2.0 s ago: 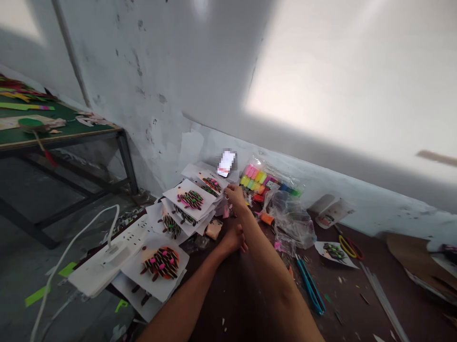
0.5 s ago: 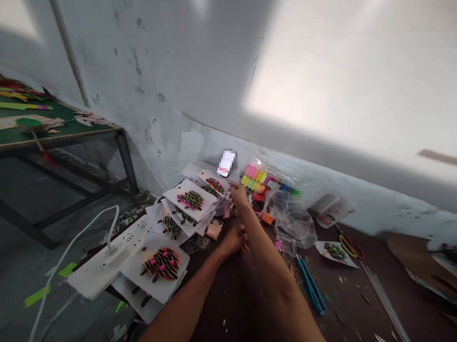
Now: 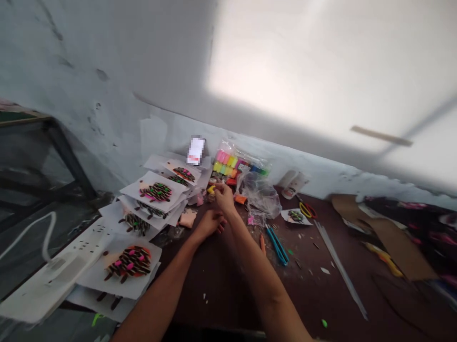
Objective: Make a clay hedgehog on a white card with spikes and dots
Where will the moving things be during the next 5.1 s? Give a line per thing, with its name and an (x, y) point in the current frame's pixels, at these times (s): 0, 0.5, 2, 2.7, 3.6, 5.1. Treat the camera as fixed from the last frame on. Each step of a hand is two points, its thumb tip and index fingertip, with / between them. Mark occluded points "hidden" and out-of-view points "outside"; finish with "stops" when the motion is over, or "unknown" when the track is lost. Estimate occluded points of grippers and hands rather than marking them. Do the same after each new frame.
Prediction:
right hand: (215, 190)/(212, 185) (228, 215)/(223, 209) (227, 222)/(222, 212) (226, 222)/(223, 209) (224, 225)/(222, 211) (235, 218)/(230, 211)

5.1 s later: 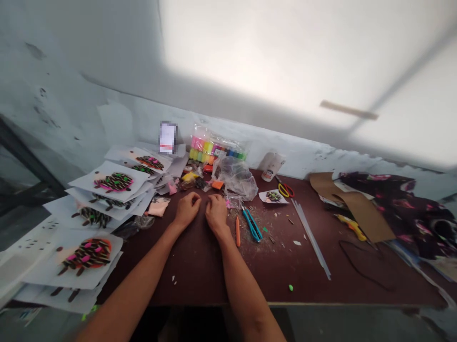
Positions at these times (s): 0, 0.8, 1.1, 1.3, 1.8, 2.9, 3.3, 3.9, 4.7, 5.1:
right hand: (211, 202)/(207, 196) (215, 203)/(214, 201) (217, 204)/(216, 203) (214, 202)/(213, 201) (207, 202)/(203, 200) (220, 196)/(220, 191) (216, 197)/(215, 198) (223, 187)/(220, 182) (237, 172)/(233, 174) (220, 181)/(218, 184)

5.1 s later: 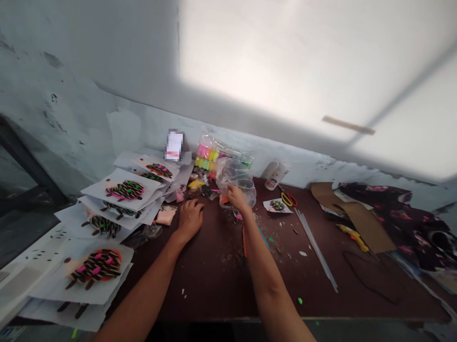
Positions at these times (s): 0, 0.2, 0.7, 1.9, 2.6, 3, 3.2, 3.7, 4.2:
left hand: (199, 210)/(204, 206) (218, 210)/(227, 206) (226, 208)/(229, 207) (226, 200)/(231, 195) (222, 203)/(232, 199) (227, 207)/(232, 205) (226, 204)/(230, 203) (223, 199)/(230, 200) (211, 212)/(219, 210)

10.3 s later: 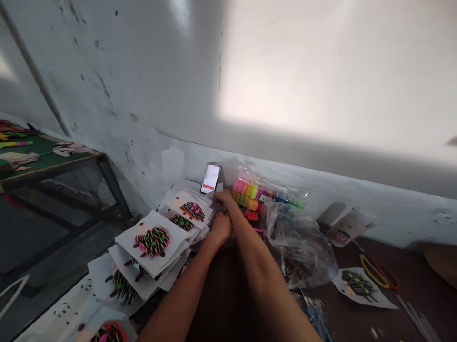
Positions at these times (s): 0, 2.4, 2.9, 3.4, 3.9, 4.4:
left hand: (226, 221)/(229, 217) (222, 212)/(224, 211) stops

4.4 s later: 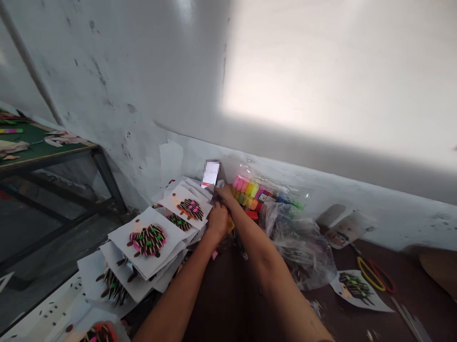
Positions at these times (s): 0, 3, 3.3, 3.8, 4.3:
blank white paper sheet: (216, 202) (242, 242) (244, 243) (254, 246) (258, 244)
left hand: (220, 211)/(223, 211) (245, 299)/(258, 275) (234, 273)/(240, 274) (251, 290)/(255, 293) (251, 289)/(256, 290)

